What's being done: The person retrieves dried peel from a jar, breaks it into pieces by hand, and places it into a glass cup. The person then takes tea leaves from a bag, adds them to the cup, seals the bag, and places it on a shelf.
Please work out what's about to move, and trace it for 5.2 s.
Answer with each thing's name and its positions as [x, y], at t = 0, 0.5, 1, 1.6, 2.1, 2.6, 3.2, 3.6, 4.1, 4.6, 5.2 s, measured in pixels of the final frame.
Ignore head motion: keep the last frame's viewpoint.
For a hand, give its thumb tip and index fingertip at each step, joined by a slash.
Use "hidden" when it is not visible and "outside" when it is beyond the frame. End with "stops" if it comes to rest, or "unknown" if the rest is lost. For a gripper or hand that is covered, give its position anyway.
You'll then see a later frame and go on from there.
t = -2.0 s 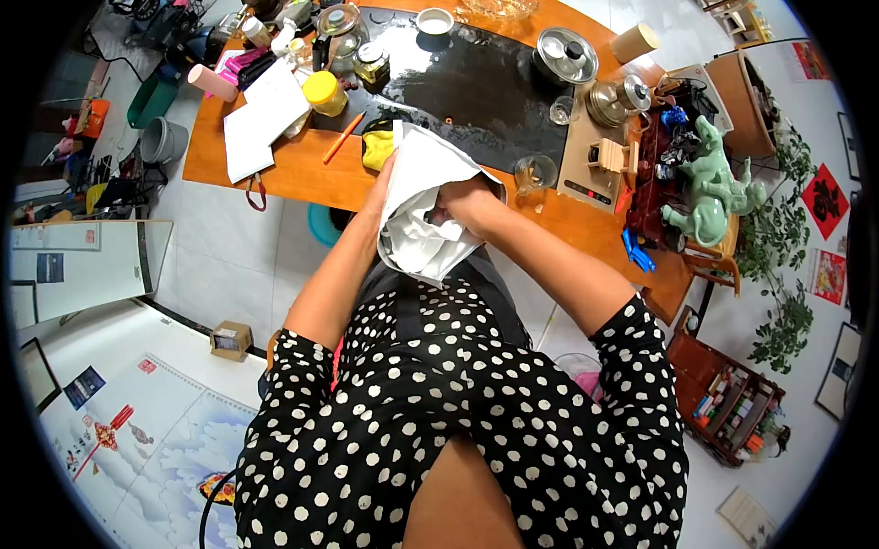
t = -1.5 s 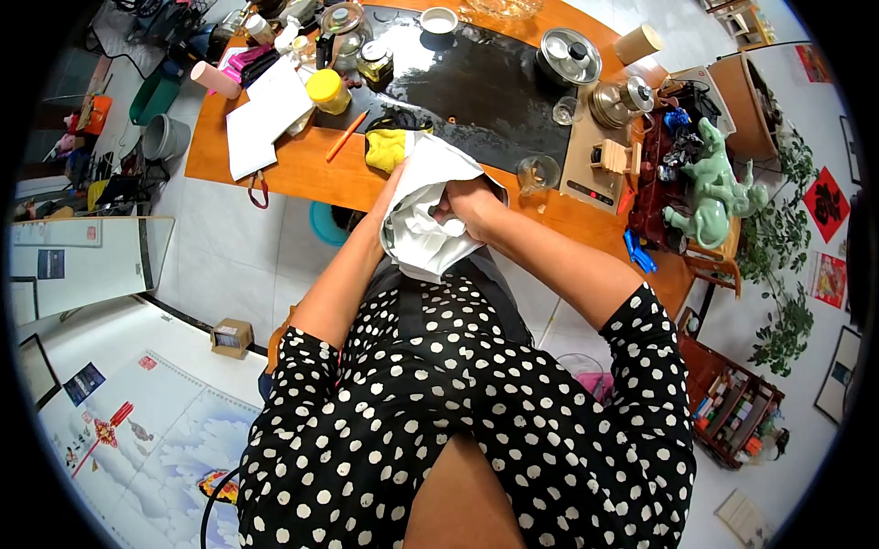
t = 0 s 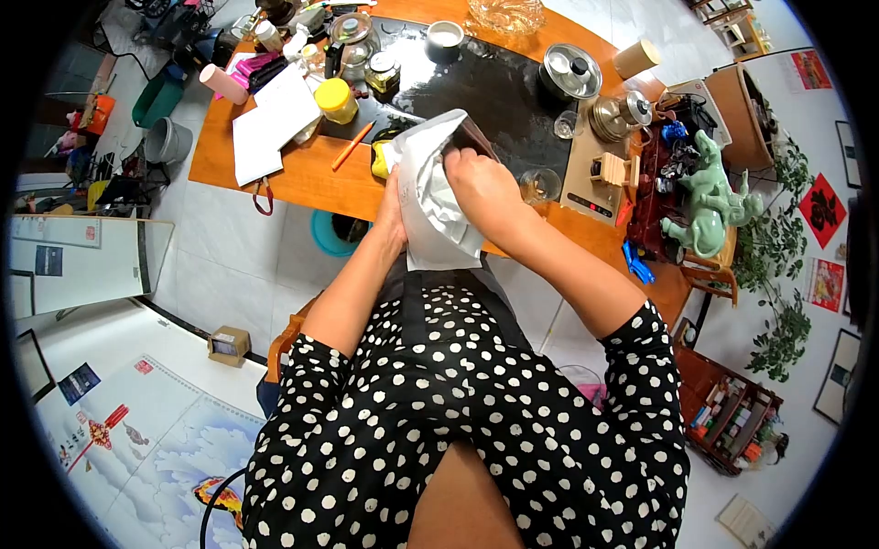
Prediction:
clump of dark tea leaves: hidden [479, 169] [533, 178] [551, 190] [539, 182] stops
left hand: [402, 163]/[434, 161] [403, 157]/[441, 161] [407, 158]/[441, 162] [402, 162]/[433, 167] [399, 165]/[430, 170] [401, 162]/[433, 167] [407, 155]/[444, 160] [401, 157]/[436, 160] [393, 152]/[420, 157] [405, 146]/[430, 153] [405, 142]/[429, 151]
right hand: [457, 173]/[460, 168] [484, 173]/[484, 188] [541, 181]/[534, 193] [556, 185]/[559, 186] [546, 186]/[550, 185] [546, 183]/[545, 177] [544, 182]/[543, 181] [486, 188]/[487, 180] [466, 196]/[470, 198] [476, 195]/[464, 169] [483, 176]/[472, 146]

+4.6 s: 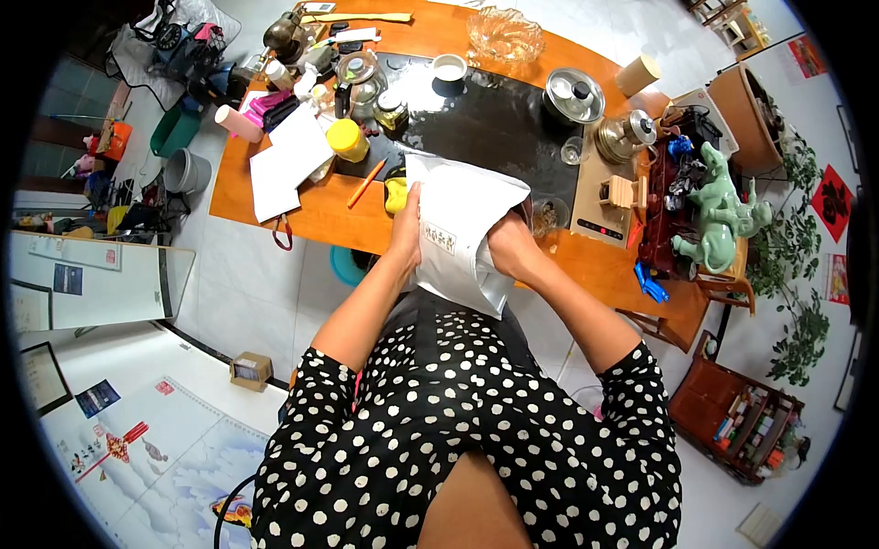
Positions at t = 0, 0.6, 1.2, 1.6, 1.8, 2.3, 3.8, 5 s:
right hand: [482, 232]/[470, 207] [488, 214]/[476, 185] [485, 237]/[480, 227] [481, 246]/[481, 241] [483, 245]/[487, 243] [478, 247]/[483, 247] [482, 221]/[485, 220] [553, 210]/[560, 211]

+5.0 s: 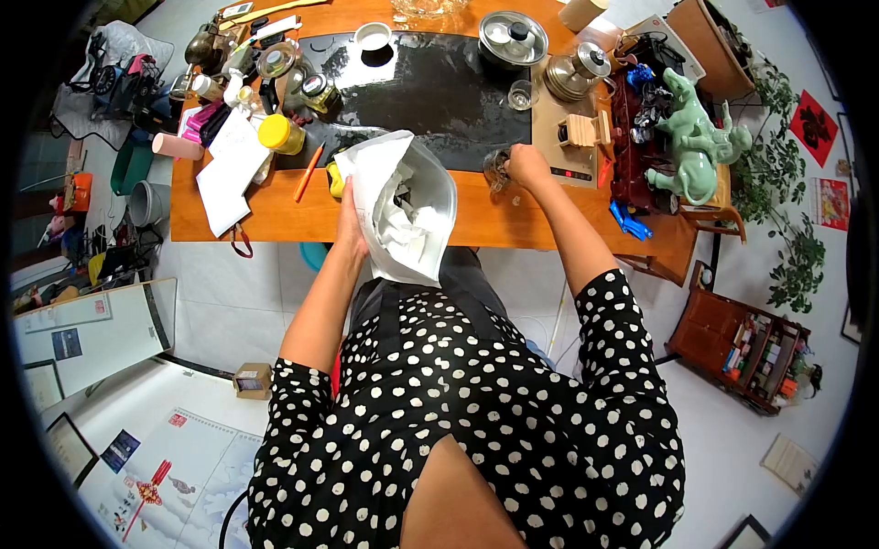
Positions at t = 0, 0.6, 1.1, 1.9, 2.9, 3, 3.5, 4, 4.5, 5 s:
white tea pouch: [400, 207] [397, 207] [377, 220] [385, 216] [408, 194] [406, 191] [388, 199] [393, 199] [396, 198] [401, 220]
left hand: [350, 176]/[384, 174] [348, 175]/[381, 171] [343, 176]/[379, 170] [347, 168]/[382, 162] [360, 154]/[391, 155] [358, 155]/[389, 157] [346, 165]/[368, 169] [351, 166]/[373, 172] [356, 165]/[386, 168] [374, 171]/[402, 171]
right hand: [507, 161]/[515, 161] [511, 171]/[511, 171] [500, 156]/[506, 155] [396, 221]/[408, 223] [438, 199]/[446, 200] [444, 195]/[448, 195] [431, 198]/[435, 197] [434, 196]/[437, 199] [426, 198]/[437, 204] [408, 211]/[417, 216]

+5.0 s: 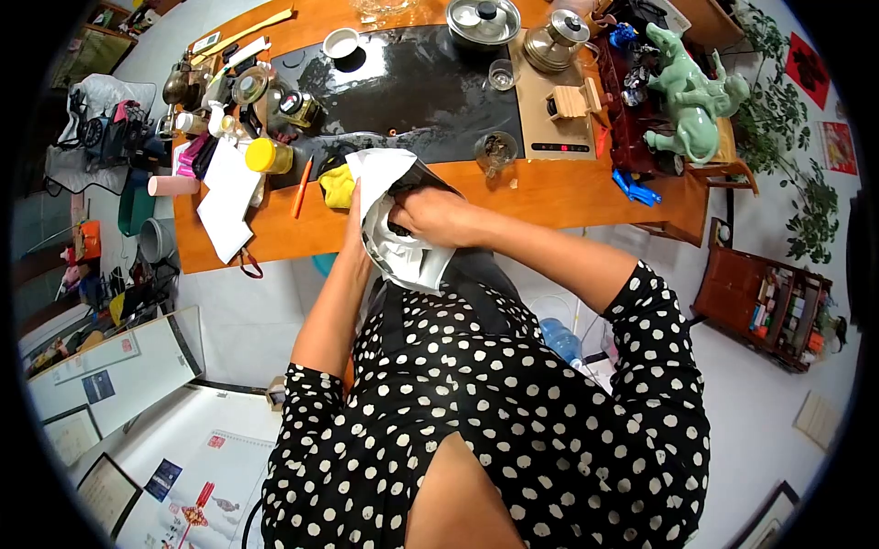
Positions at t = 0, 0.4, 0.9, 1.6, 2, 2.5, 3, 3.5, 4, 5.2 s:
white tea pouch: [396, 222] [384, 226] [395, 204] [395, 206] [395, 207] [388, 206] [382, 206] [381, 212] [374, 191] [380, 181]
clump of dark tea leaves: hidden hidden [396, 201] [496, 147] [491, 148] hidden hidden hidden hidden hidden
left hand: [361, 178]/[390, 173] [359, 185]/[375, 174] [354, 168]/[389, 163] [346, 176]/[381, 171] [344, 178]/[379, 168] [341, 170]/[379, 157] [339, 169]/[379, 153] [342, 171]/[381, 153] [325, 178]/[364, 154] [350, 167]/[361, 164]
right hand: [394, 216]/[406, 218] [394, 242]/[394, 238] [409, 197]/[416, 191] [502, 142]/[509, 145] [502, 146]/[506, 147] [494, 150]/[503, 149] [486, 146]/[498, 146] [401, 209]/[399, 202] [385, 196]/[383, 166] [434, 209]/[409, 166]

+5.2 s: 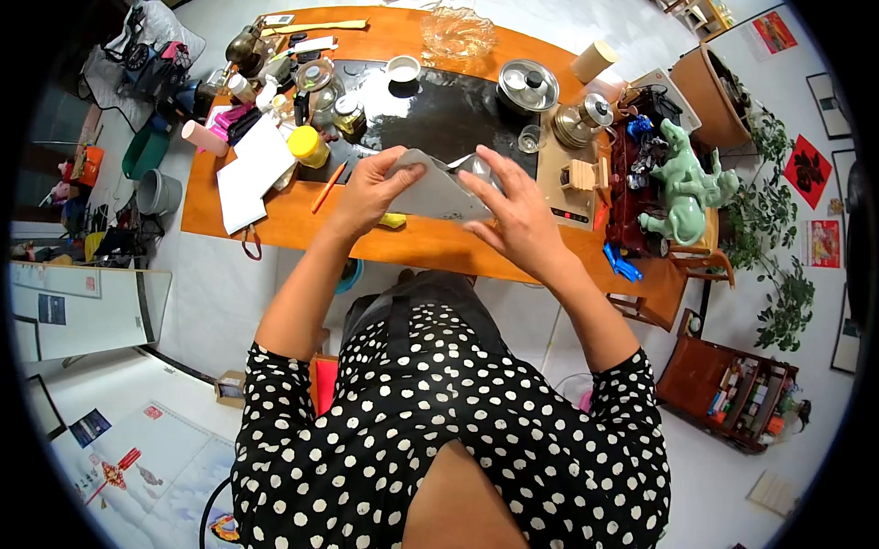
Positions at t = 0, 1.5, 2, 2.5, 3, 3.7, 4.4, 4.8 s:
white tea pouch: [439, 188] [440, 182] [436, 204] [440, 200] [450, 193] [458, 198] [554, 262] [666, 319]
left hand: [420, 168]/[426, 170] [422, 147]/[429, 150] [436, 161]/[437, 160] [439, 165]/[441, 167] [438, 163]/[434, 162] [429, 158]/[429, 156] [532, 215]/[529, 210] [666, 259]/[666, 254]
right hand: [475, 224]/[470, 182] [466, 174]/[480, 147] [455, 173]/[462, 169] [455, 172]/[461, 168] [480, 176]/[486, 172] [507, 180]/[515, 176] [607, 270]/[614, 269] [695, 335]/[695, 331]

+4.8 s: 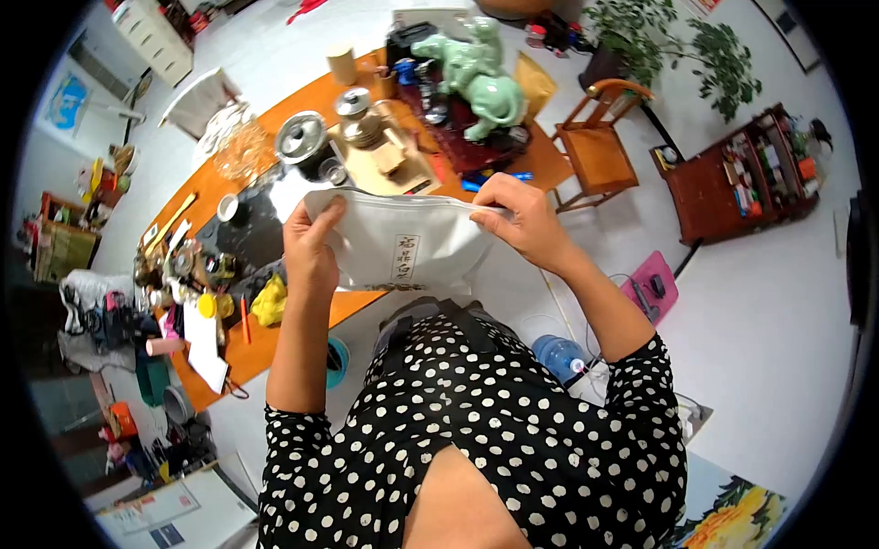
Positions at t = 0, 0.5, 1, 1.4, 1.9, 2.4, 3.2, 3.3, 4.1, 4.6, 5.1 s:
white tea pouch: [401, 242] [583, 199] [670, 217] [717, 232] [749, 236] [758, 198] [769, 165] [772, 164] [776, 148] [772, 147] [766, 142]
left hand: [337, 205]/[338, 199] [538, 137]/[537, 131] [658, 171]/[657, 167] [715, 215]/[732, 204] [744, 225]/[747, 223] [756, 192]/[759, 190] [769, 156]/[770, 154] [771, 155]/[772, 154] [780, 141]/[780, 140] [774, 141]/[779, 139] [750, 128]/[752, 127]
right hand: [476, 215]/[481, 209] [640, 211]/[641, 205] [693, 249]/[694, 251] [729, 251]/[733, 254] [753, 241]/[758, 241] [762, 199]/[764, 202] [772, 174]/[774, 177] [775, 174]/[777, 177] [776, 161]/[773, 161] [773, 160]/[768, 161] [772, 147]/[766, 148]

